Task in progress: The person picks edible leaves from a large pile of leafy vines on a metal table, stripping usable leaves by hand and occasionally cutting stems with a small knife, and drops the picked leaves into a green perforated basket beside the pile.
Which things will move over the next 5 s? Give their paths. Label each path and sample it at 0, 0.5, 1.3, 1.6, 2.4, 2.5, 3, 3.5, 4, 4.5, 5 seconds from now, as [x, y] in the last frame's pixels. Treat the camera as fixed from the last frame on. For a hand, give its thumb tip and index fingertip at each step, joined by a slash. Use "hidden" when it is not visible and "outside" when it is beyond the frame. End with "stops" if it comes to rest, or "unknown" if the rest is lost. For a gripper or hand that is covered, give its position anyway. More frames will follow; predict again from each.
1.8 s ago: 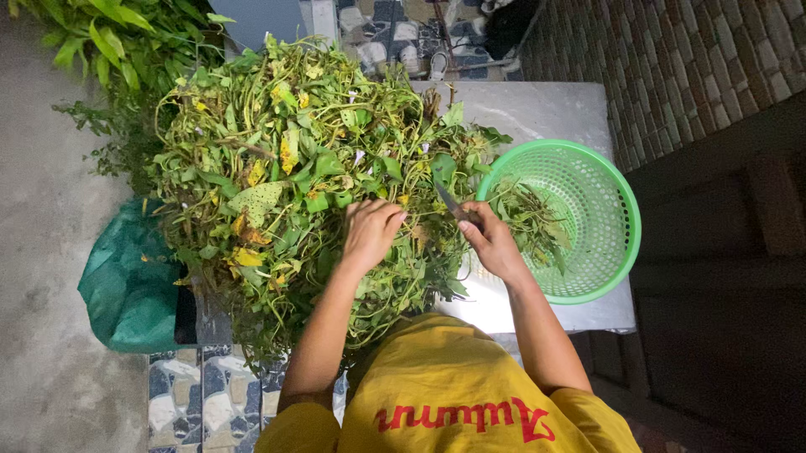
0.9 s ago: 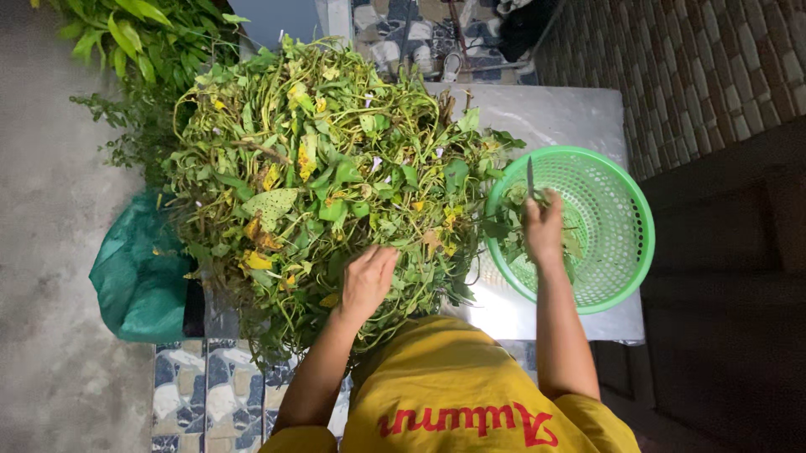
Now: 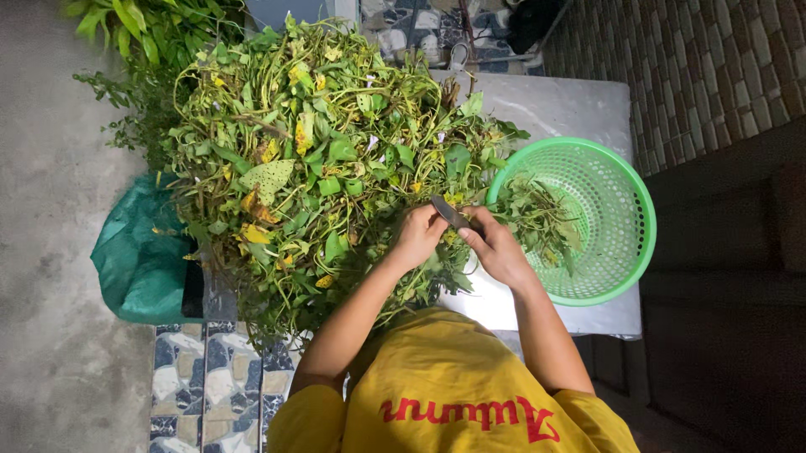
small black-handled knife: [456, 218] [510, 181] [460, 210] [490, 194] [535, 186] [543, 186] [456, 215] [542, 191] [438, 225] [521, 221] [458, 212]
left hand: [448, 217]/[450, 213] [455, 231]/[456, 230] [429, 208]/[433, 202] [414, 214]/[415, 208] [460, 233]/[455, 238] [447, 228]/[442, 236] [448, 218]/[447, 215] [437, 220]/[440, 217] [420, 232]/[421, 229] [371, 211]/[364, 198] [360, 178]/[358, 175]
right hand: [460, 233]/[463, 215] [512, 199]/[515, 191] [465, 224]/[467, 207] [493, 210]/[493, 194] [531, 188]/[536, 177] [538, 196]/[563, 181] [464, 225]/[466, 216] [538, 201]/[570, 181] [447, 238]/[450, 229] [520, 231]/[543, 215] [445, 205]/[448, 195]

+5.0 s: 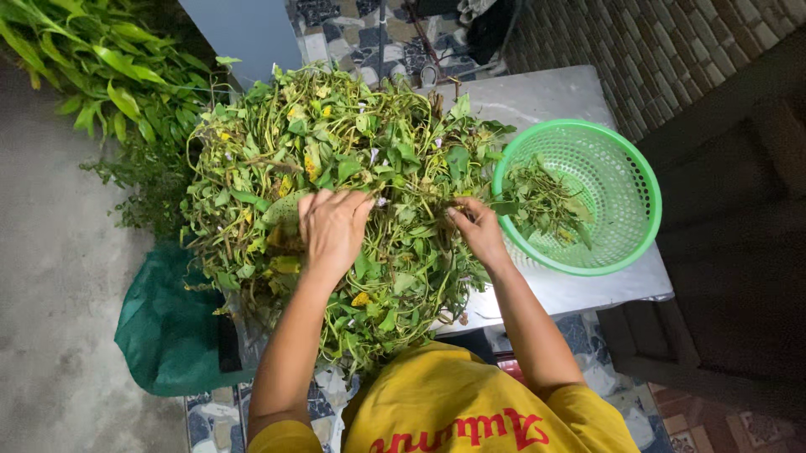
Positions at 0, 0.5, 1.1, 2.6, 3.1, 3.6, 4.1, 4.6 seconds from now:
small black-handled knife: [463, 214] [488, 184] [441, 209] [473, 187] [501, 183] [451, 206] [492, 206] [457, 241]
leafy vine with orange-brown stem: [373, 191] [396, 82] [384, 204] [394, 223] stops
left hand: [368, 199]/[365, 197] [405, 125]/[404, 119] [362, 188]/[361, 187] [396, 232]/[408, 237] [404, 223]/[416, 224] [427, 233]/[435, 239] [437, 235]/[443, 238] [432, 252]/[432, 255]
right hand: [450, 210]/[451, 200] [468, 187]/[461, 182] [424, 213]/[418, 196] [473, 201]/[479, 189] [496, 196]/[500, 165] [454, 222]/[457, 212] [489, 219]/[492, 184] [465, 249]/[461, 244]

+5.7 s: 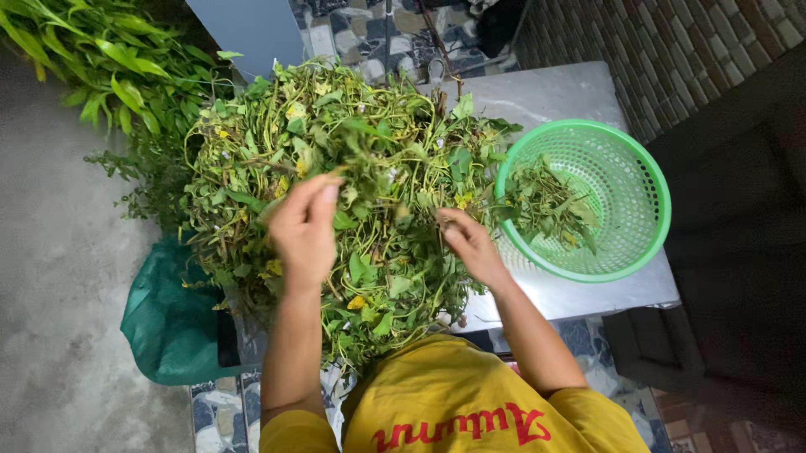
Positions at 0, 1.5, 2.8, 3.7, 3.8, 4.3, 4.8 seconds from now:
small black-handled knife: [446, 226] [538, 194] [482, 232] [529, 192] [546, 185] [461, 224] [470, 211]
left hand: [330, 191]/[337, 181] [412, 206]/[418, 195] [426, 199]/[426, 193] [441, 248]/[447, 249] [435, 244]/[435, 249] [444, 226]/[439, 228] [363, 202]/[367, 192]
right hand: [447, 232]/[441, 212] [507, 202]/[507, 200] [493, 226]/[461, 210] [528, 181]/[525, 184] [543, 178]/[557, 170] [467, 237]/[465, 209] [470, 224]/[479, 200]

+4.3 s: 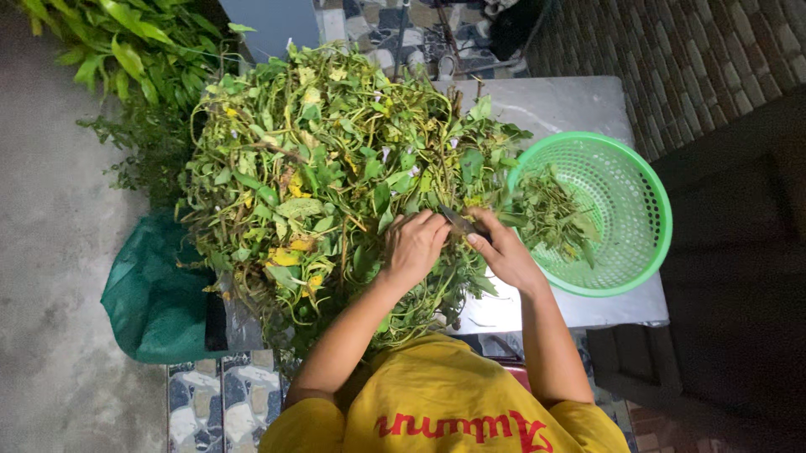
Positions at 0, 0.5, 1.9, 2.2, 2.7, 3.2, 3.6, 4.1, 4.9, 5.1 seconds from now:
small black-handled knife: [463, 225] [475, 213] [509, 207] [486, 212] [500, 188] [571, 192] [483, 204] [498, 183] [471, 219] [459, 205]
left hand: [448, 226]/[442, 228] [367, 194]/[371, 184] [447, 217]/[442, 216] [442, 216]/[436, 207] [435, 247]/[433, 243] [446, 198]/[440, 205] [468, 206]/[469, 199] [445, 208]/[440, 196] [452, 208]/[452, 196] [447, 209]/[448, 198]
right hand: [468, 239]/[470, 211] [474, 226]/[485, 203] [511, 228]/[512, 191] [485, 222]/[488, 204] [499, 203]/[509, 192] [571, 180]/[588, 162] [491, 216]/[492, 190] [498, 195]/[504, 175] [475, 216]/[467, 198] [463, 218]/[468, 204]

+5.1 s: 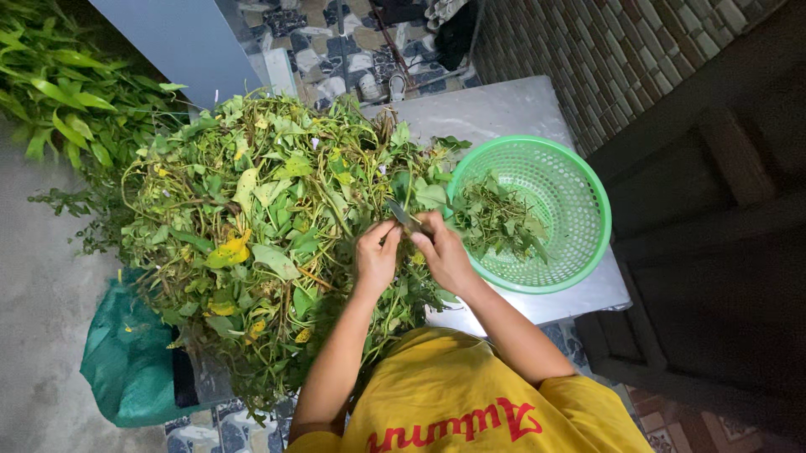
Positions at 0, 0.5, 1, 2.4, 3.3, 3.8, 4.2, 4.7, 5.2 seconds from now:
small black-handled knife: [409, 223] [451, 221] [442, 186] [456, 202] [447, 230] [424, 215] [502, 198] [455, 216] [481, 192]
left hand: [398, 229]/[399, 218] [394, 225]/[400, 214] [400, 232]/[399, 220] [399, 212]/[393, 202] [396, 222]/[403, 219] [398, 234]/[400, 228] [383, 234]/[390, 228] [381, 234]/[385, 228] [442, 256]/[443, 252]
right hand: [414, 235]/[418, 220] [452, 208]/[449, 182] [444, 198]/[448, 184] [457, 206]/[459, 190] [447, 220]/[435, 198] [430, 228]/[434, 219] [504, 191]/[516, 170] [447, 222]/[442, 209] [480, 197]/[492, 192]

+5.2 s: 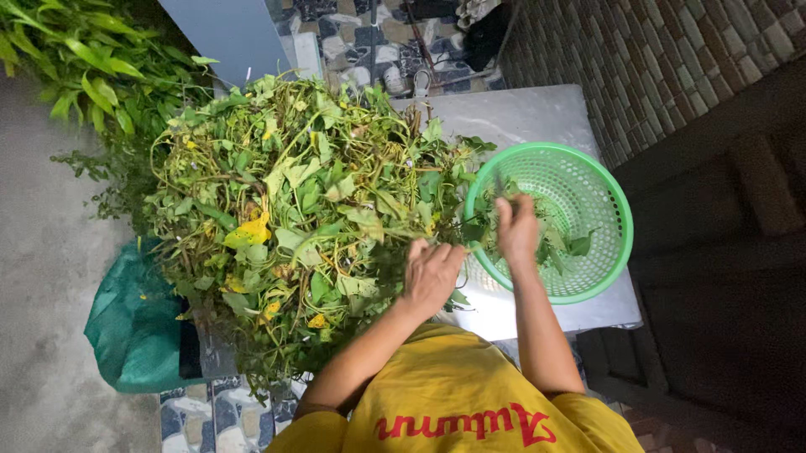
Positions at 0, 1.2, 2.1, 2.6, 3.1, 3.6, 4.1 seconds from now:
small black-handled knife: [501, 196] [462, 248] [495, 221] [453, 225] [467, 192] [497, 205] [445, 213]
left hand: [456, 256]/[458, 252] [404, 268]/[399, 255] [361, 189]/[371, 184] [401, 221]/[408, 213] [408, 230]/[413, 232] [411, 216]/[410, 219] [410, 226]/[405, 217]
right hand: [500, 201]/[512, 197] [455, 231]/[445, 231] [500, 214]/[481, 204] [446, 231]/[434, 207] [470, 207]/[469, 192] [492, 206]/[503, 177] [447, 225]/[450, 208]

